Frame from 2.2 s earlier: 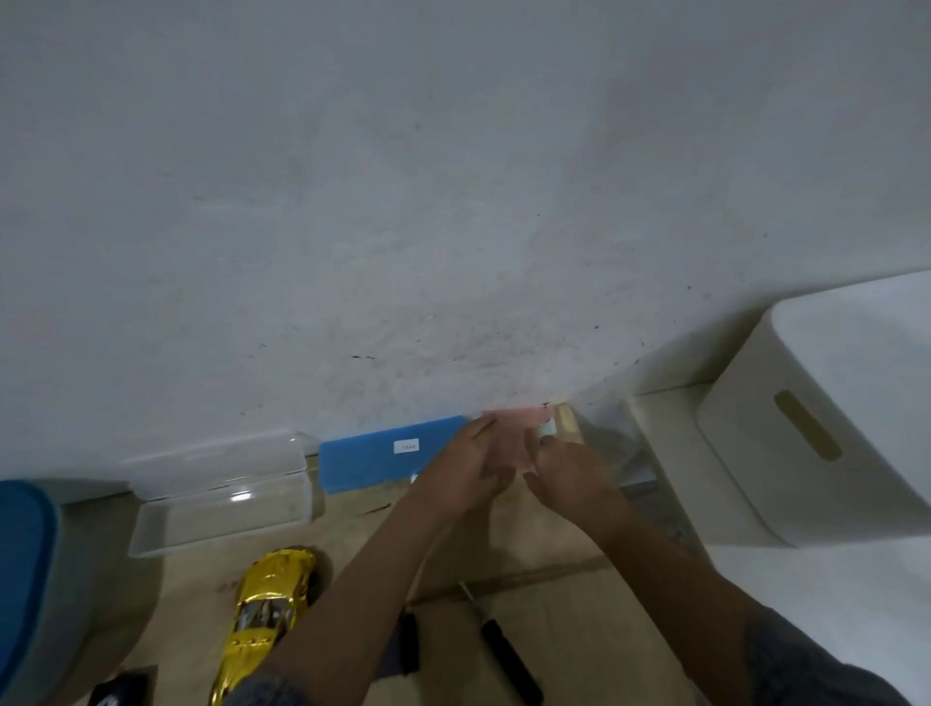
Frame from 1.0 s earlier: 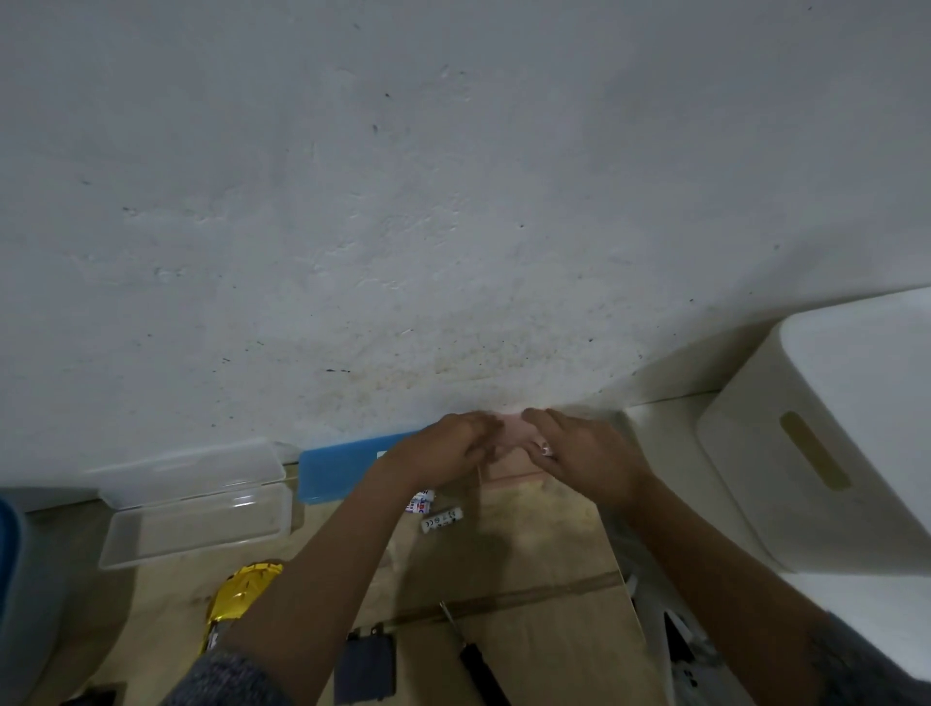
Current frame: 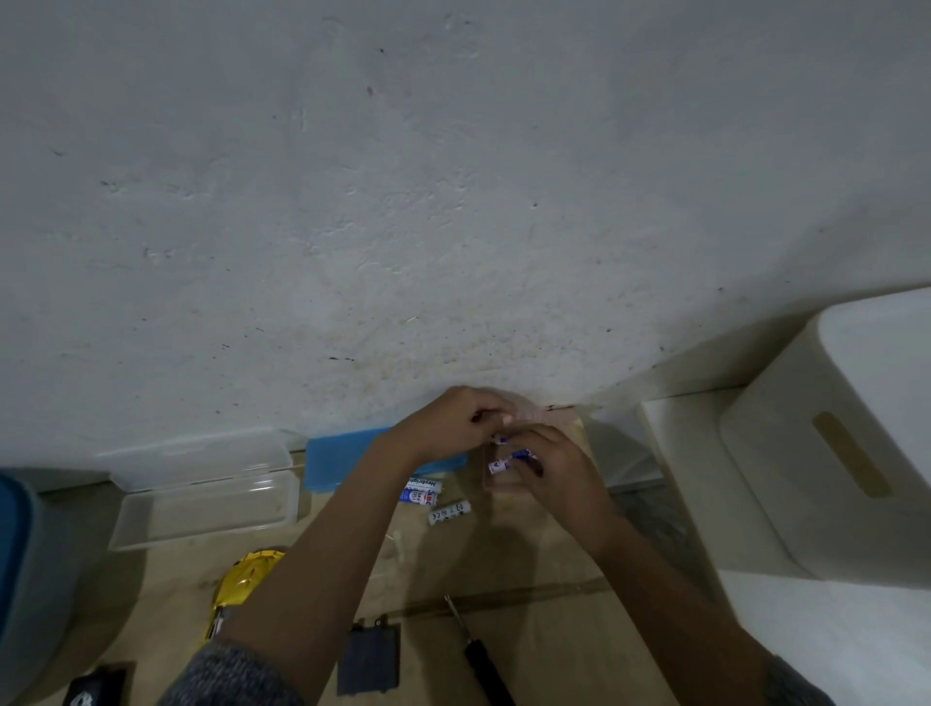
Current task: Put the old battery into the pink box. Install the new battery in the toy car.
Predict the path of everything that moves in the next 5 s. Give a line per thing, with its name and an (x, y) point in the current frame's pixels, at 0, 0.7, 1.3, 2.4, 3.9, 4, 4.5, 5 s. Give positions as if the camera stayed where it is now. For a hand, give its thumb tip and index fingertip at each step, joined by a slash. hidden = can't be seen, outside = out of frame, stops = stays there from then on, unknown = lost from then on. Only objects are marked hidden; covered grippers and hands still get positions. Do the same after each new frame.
bunch of old batteries: (509, 457) (509, 435) stops
gold toy car: (242, 590) (242, 590) (242, 590) (153, 584) (6, 690) (52, 679) (210, 590) (224, 558)
blue and white battery: (417, 498) (417, 498) (417, 498) (248, 589) (49, 618) (86, 616) (200, 576) (213, 545)
white battery: (448, 511) (448, 511) (448, 511) (448, 511) hidden hidden (435, 497) (415, 488)
left hand: (509, 416)/(521, 410) (514, 474)/(524, 430) (365, 565)/(353, 504) (112, 597)/(104, 516) outside outside (251, 662)/(149, 522) (270, 625)/(156, 498)
right hand: (516, 463)/(502, 441) (552, 470)/(548, 461) (460, 495)/(449, 493) (237, 587)/(237, 586) (87, 616)/(129, 614) (122, 612)/(159, 616) (448, 532)/(424, 494) (388, 506)/(388, 491)

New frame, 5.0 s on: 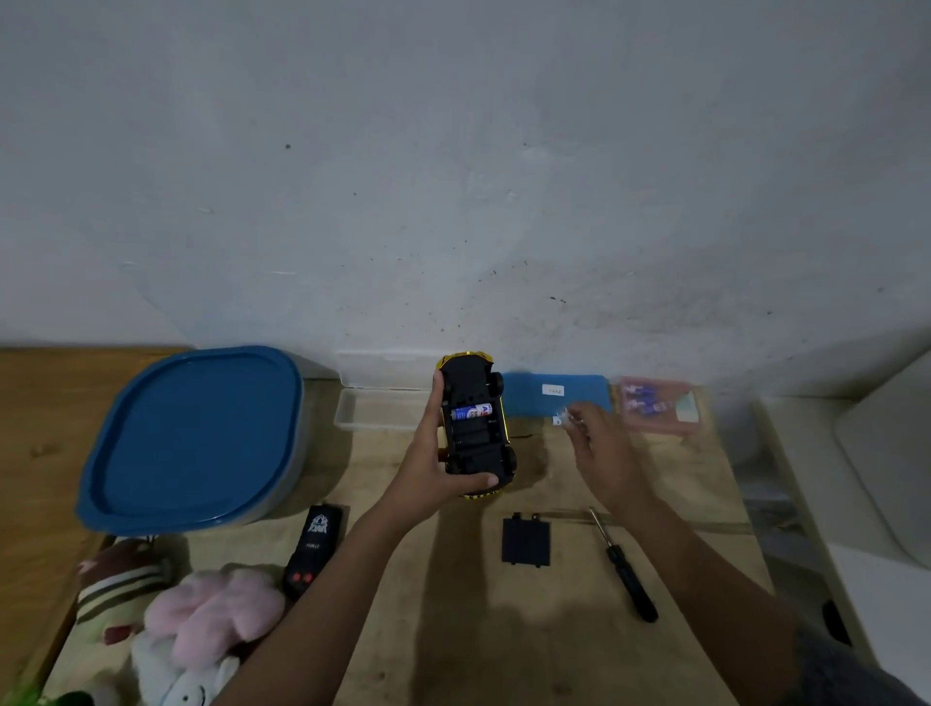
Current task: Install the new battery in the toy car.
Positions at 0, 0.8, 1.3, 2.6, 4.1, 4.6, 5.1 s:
gold toy car: (474, 422) (485, 433) (478, 438) (464, 438) (433, 428) (408, 447) (419, 460)
blue and white battery: (471, 410) (480, 417) (476, 423) (461, 426) (434, 411) (411, 431) (419, 445)
white battery: (575, 421) (474, 436) (482, 436) (462, 439) (438, 427) (414, 446) (422, 460)
white battery: (560, 421) hidden hidden (570, 422) (457, 429) (438, 446) (434, 469)
left hand: (498, 477)/(439, 371) (510, 501)/(460, 373) (502, 507)/(450, 371) (484, 491)/(432, 383) (465, 489)/(399, 360) (427, 516)/(389, 372) (438, 515)/(389, 400)
right hand: (565, 424)/(562, 415) (478, 440)/(475, 423) (452, 434)/(482, 419) (564, 425)/(557, 417) (468, 422)/(472, 423) (432, 456)/(447, 433) (537, 516)/(547, 499)

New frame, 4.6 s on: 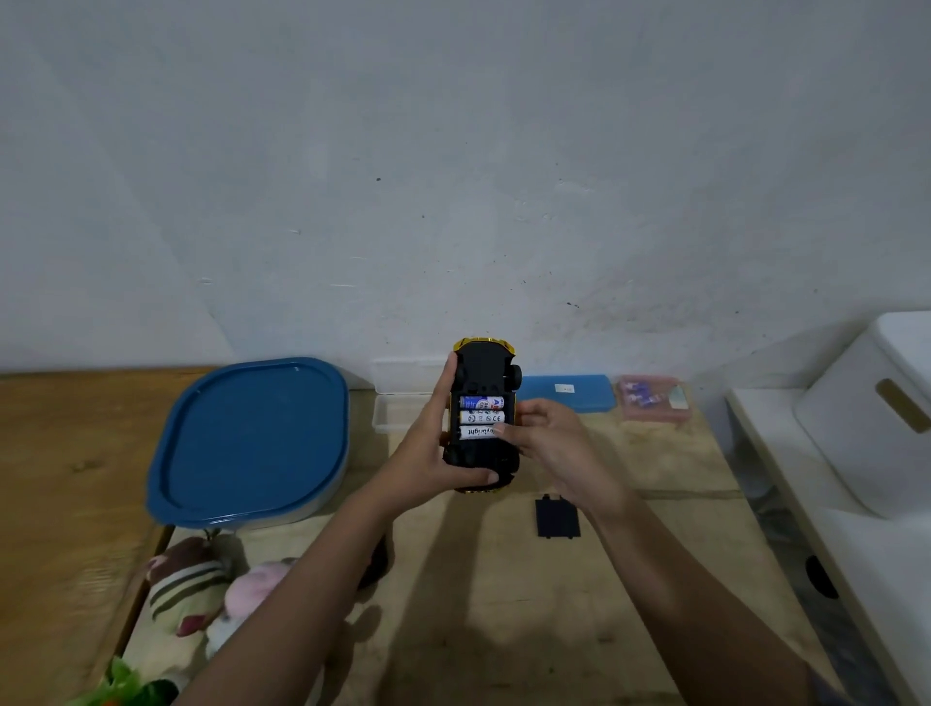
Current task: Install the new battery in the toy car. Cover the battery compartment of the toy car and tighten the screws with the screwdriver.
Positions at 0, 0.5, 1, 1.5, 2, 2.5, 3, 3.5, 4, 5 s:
gold toy car: (482, 413) (477, 436) (481, 437) (485, 435) (486, 426) (495, 421) (502, 417) (504, 419) (506, 420) (508, 412)
blue and white battery: (482, 402) (475, 424) (478, 426) (483, 423) (482, 414) (493, 409) hidden hidden hidden hidden
white battery: (482, 416) (477, 437) (481, 439) (488, 436) (485, 427) (494, 423) hidden hidden hidden hidden
white battery: (482, 431) (478, 451) (483, 451) (489, 448) (488, 441) (497, 436) hidden hidden hidden hidden
black battery cover: (557, 517) (557, 517) (559, 515) (556, 517) (559, 487) (562, 393) (503, 414) (504, 418) (507, 417) (508, 411)
left hand: (496, 475)/(457, 356) (494, 485)/(445, 387) (498, 486)/(447, 394) (480, 438)/(450, 386) (500, 455)/(446, 375) (512, 477)/(458, 369) (515, 475)/(466, 363) (518, 475)/(468, 364) (516, 481)/(474, 365) (519, 472)/(474, 354)
right hand: (492, 428)/(500, 410) (569, 490)/(575, 476) (558, 538)/(570, 508) (574, 521)/(578, 508) (577, 489)/(582, 482) (582, 391)/(588, 383) (525, 403)/(528, 393) (525, 408)/(527, 400) (529, 409)/(533, 402) (528, 401)/(529, 392)

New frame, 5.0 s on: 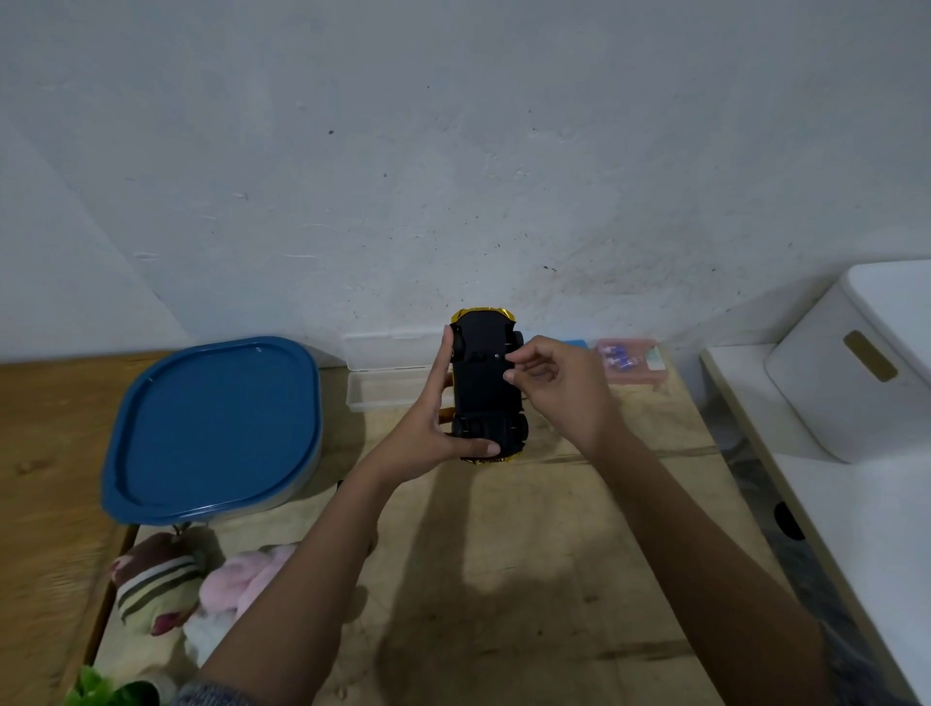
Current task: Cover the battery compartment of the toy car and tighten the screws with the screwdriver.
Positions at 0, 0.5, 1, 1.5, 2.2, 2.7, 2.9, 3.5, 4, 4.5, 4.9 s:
gold toy car: (486, 384) (483, 365) (494, 367) (501, 425) (475, 390) (448, 345) (448, 349) (453, 358) (433, 353) (437, 364) (436, 364)
black battery cover: (486, 383) (481, 368) (494, 370) (503, 422) (478, 388) (452, 350) (451, 353) (456, 361) (441, 358) (442, 368) (443, 368)
black-handled screwdriver: hidden hidden hidden hidden (602, 382) (546, 346) (535, 353) (533, 363) (507, 356) stops
left hand: (500, 445)/(448, 325) (503, 433)/(442, 308) (480, 363)/(460, 304) (492, 420)/(467, 370) (463, 387)/(431, 339) (437, 342)/(393, 288) (438, 346)/(395, 292) (445, 353)/(403, 296) (432, 355)/(396, 299) (435, 365)/(399, 308) (438, 365)/(396, 308)
right hand: (507, 371)/(507, 362) (503, 356)/(522, 332) (511, 363)/(515, 356) (557, 422)/(550, 423) (583, 383)/(590, 364) (530, 340)/(546, 349) (521, 344)/(532, 351) (517, 349)/(531, 357) (498, 339)/(505, 333) (498, 345)/(515, 329) (491, 346)/(515, 344)

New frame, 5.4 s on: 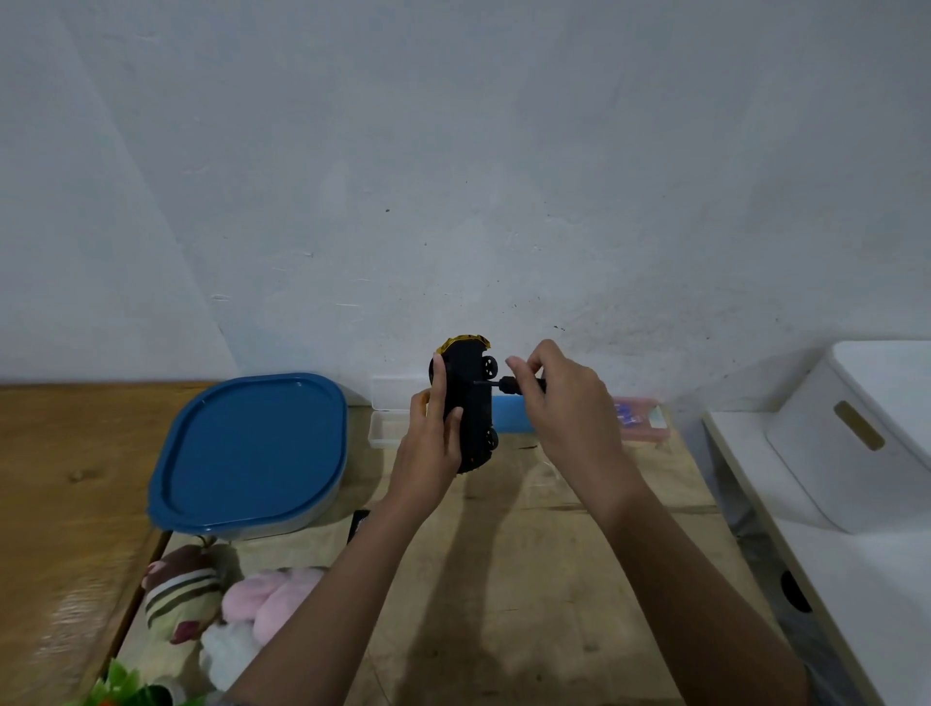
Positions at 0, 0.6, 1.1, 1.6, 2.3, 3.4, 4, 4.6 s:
right hand: (512, 359)/(534, 372) (499, 360)/(523, 355) (489, 353)/(512, 352) (502, 372)/(519, 361) (506, 386)/(519, 378) (502, 365)/(530, 376) (544, 354)/(562, 406) (518, 383)/(540, 410)

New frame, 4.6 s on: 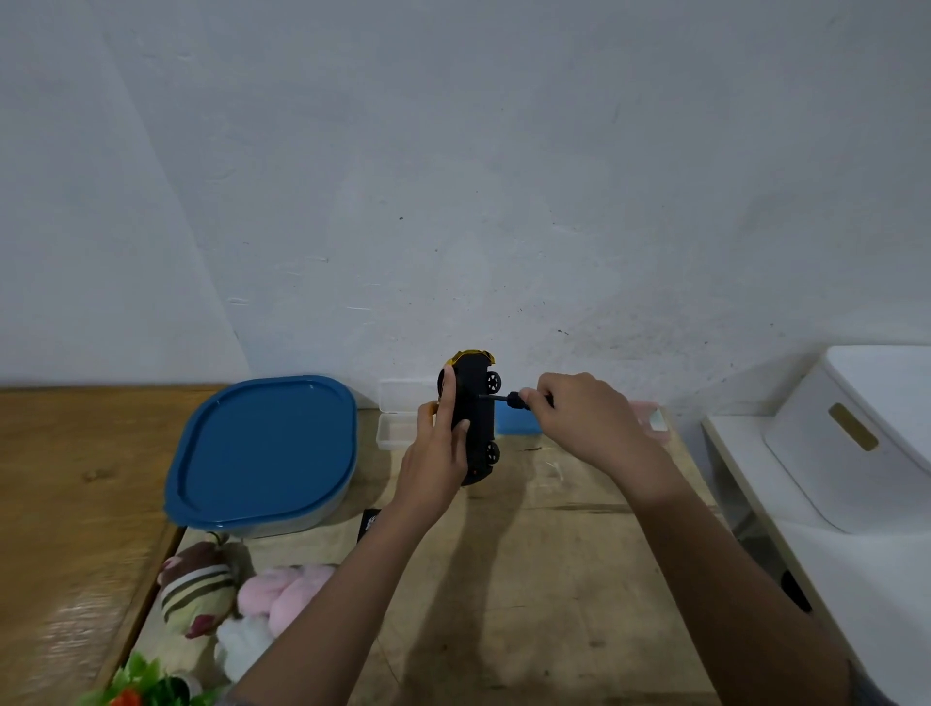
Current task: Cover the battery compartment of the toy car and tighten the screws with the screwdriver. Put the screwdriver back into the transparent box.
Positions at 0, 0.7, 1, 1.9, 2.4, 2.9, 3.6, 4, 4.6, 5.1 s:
gold toy car: (470, 415) (469, 438) (449, 488) (483, 543) (496, 549) (515, 555) stops
black battery cover: (474, 416) (476, 435) hidden hidden hidden hidden hidden hidden hidden hidden
black-handled screwdriver: (525, 400) (554, 430) (585, 460) (616, 494) (578, 462) (453, 416) (441, 423) hidden hidden hidden
transparent hinged box: (406, 416) (406, 416) (406, 416) (406, 416) (406, 416) (406, 416) (411, 361) (417, 380) (425, 398) (425, 410)
left hand: (467, 417)/(448, 366) (472, 435)/(438, 380) (459, 484)/(440, 457) (524, 526)/(497, 489) (521, 509)/(491, 484) (419, 428)/(379, 411) (425, 427)/(384, 408) (408, 421)/(386, 409) (402, 415)/(383, 404) (270, 469)/(242, 429)
right hand: (526, 382)/(546, 408) (566, 421)/(556, 448) (597, 456)/(588, 477) (623, 490)/(619, 512) (582, 456)/(579, 478) (457, 416)/(460, 421) (469, 415)/(458, 392) (457, 430)/(450, 417) (459, 422)/(449, 412) (392, 439)/(379, 422)

